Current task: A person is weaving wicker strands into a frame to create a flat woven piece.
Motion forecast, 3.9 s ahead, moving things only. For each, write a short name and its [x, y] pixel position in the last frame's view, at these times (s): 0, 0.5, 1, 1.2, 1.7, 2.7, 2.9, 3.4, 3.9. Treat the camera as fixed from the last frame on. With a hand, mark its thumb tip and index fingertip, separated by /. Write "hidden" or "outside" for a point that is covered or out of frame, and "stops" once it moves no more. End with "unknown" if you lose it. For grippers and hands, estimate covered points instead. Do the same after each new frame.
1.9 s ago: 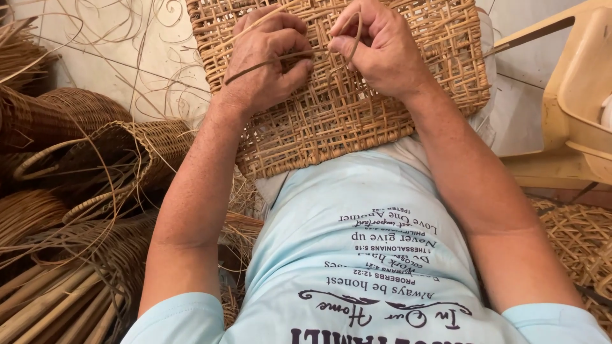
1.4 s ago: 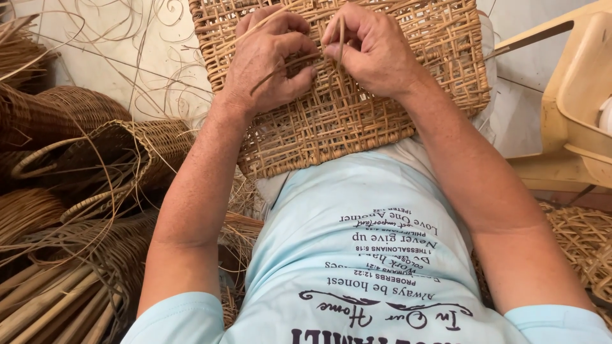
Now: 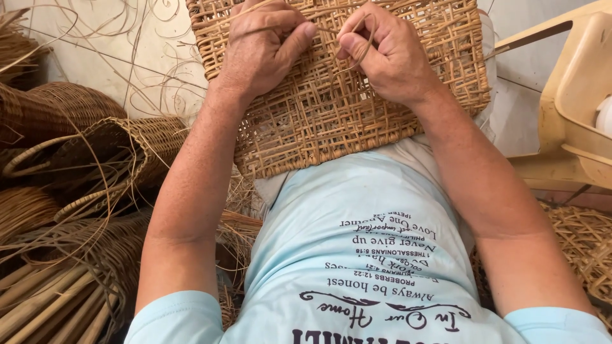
thin wicker strand: [337, 40] [341, 52] [346, 69] [346, 73] [348, 79] [332, 96] [324, 95] [333, 98] [331, 94]
left hand: [316, 25]/[306, 34] [313, 68]/[312, 49] [315, 66]/[310, 53] [319, 65]/[313, 53] [316, 77]/[314, 70] [317, 81]/[314, 69] [325, 73]/[312, 55] [319, 70]/[312, 50] [319, 71]/[319, 45]
right hand: [342, 35]/[342, 43] [336, 36]/[335, 39] [328, 45]/[332, 48] [325, 46]/[330, 51] [329, 54]/[338, 55] [330, 69]/[321, 75] [319, 82]/[317, 71] [330, 71]/[330, 82] [326, 77]/[325, 74]

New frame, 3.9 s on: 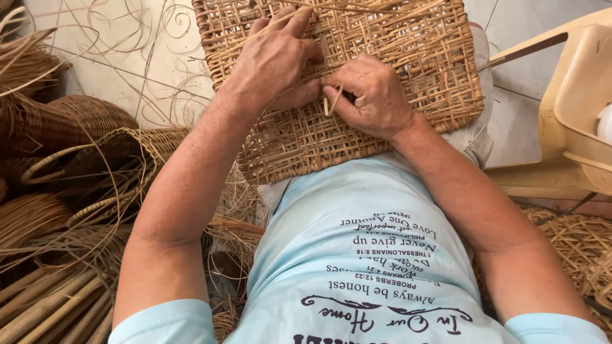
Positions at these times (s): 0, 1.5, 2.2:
left hand: [318, 84]/[319, 60] [308, 91]/[316, 60] [313, 57]/[311, 57]

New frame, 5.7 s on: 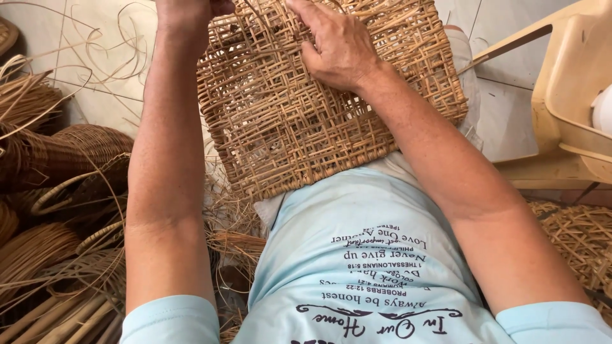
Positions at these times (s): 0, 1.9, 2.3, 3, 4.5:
rectangular woven wicker panel: [325, 72] [322, 76] [321, 76] [315, 59] [311, 53]
thin wicker strand: [263, 21] [275, 8] [281, 12] [283, 11] [291, 19]
right hand: [307, 39]/outside [291, 49]/[290, 47] [281, 35]/[291, 18] [291, 15]/[288, 17] [295, 14]/[292, 14]

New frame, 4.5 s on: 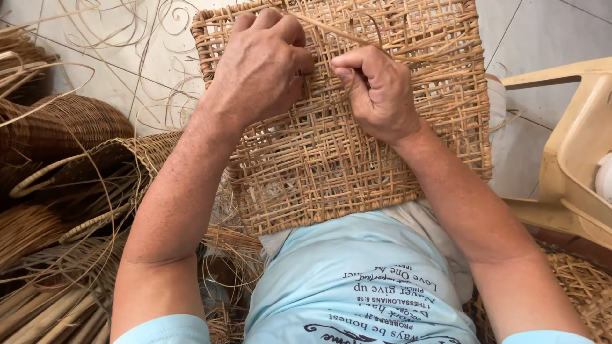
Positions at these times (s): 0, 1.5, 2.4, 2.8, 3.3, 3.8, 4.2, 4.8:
rectangular woven wicker panel: [346, 103] [352, 107] stops
thin wicker strand: [330, 65] [328, 109] [329, 111] [329, 111] [331, 116] [327, 116] [331, 113] [337, 112]
left hand: [305, 77]/[309, 69] [301, 75]/[314, 70] [303, 75]/[311, 68] [299, 71]/[304, 75] [304, 65]/[311, 59] [308, 78]/[319, 69] [306, 74]/[316, 68] [309, 47]/[302, 58]
right hand: [338, 67]/[335, 65] [335, 102]/[323, 105] [336, 102]/[326, 105] [341, 103]/[327, 97] [337, 108]/[327, 105] [334, 105]/[321, 100] [339, 111]/[325, 100] [337, 105]/[334, 100]

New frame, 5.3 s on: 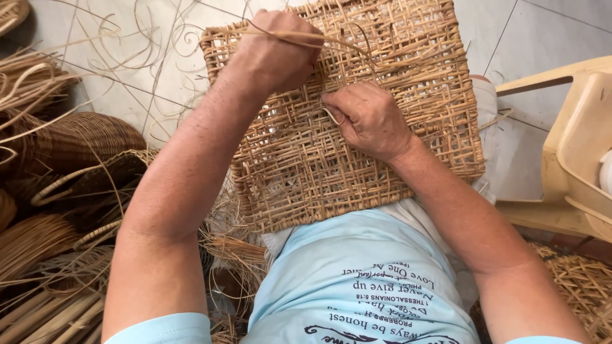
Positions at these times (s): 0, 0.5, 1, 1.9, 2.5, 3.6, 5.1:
rectangular woven wicker panel: [346, 107] [352, 115] [352, 112] [347, 107] [348, 107] [345, 107] [350, 126]
thin wicker strand: [328, 113] [329, 112] [329, 112] [325, 118] [327, 115] [303, 55] hidden
left hand: [303, 48]/[289, 61] [305, 67]/[308, 74] [298, 82]/[306, 81] [303, 79]/[310, 81] [304, 86]/[314, 78] outside [212, 155]/[194, 129]
right hand: [329, 104]/[326, 101] [329, 109]/[326, 107] [329, 107]/[325, 106] [328, 111]/[322, 105] [338, 106]/[320, 103] [323, 94]/[317, 77] [466, 194]/[462, 181]

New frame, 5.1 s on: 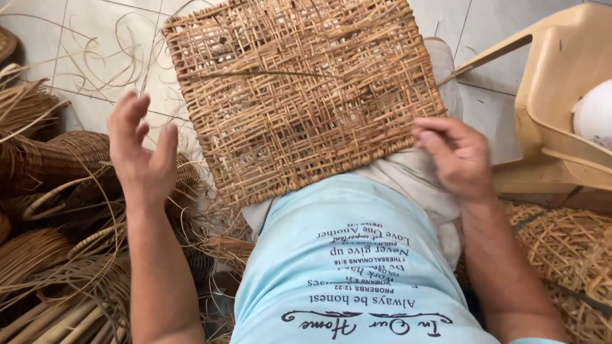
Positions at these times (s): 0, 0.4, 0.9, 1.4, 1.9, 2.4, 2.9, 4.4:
rectangular woven wicker panel: [304, 86] [304, 86] [308, 93] [304, 93] [315, 87] outside [337, 37] [335, 55]
left hand: [172, 122]/[150, 95] [269, 179]/[265, 162] [308, 131]/[298, 85] [206, 185]/[193, 153] [208, 154]/[174, 124] outside outside [233, 65]/[227, 64]
right hand: [422, 135]/[416, 123] [456, 154]/[459, 139] [416, 141]/[411, 133] [480, 113]/[481, 98] [491, 60]/[463, 39] outside [608, 36]/outside outside

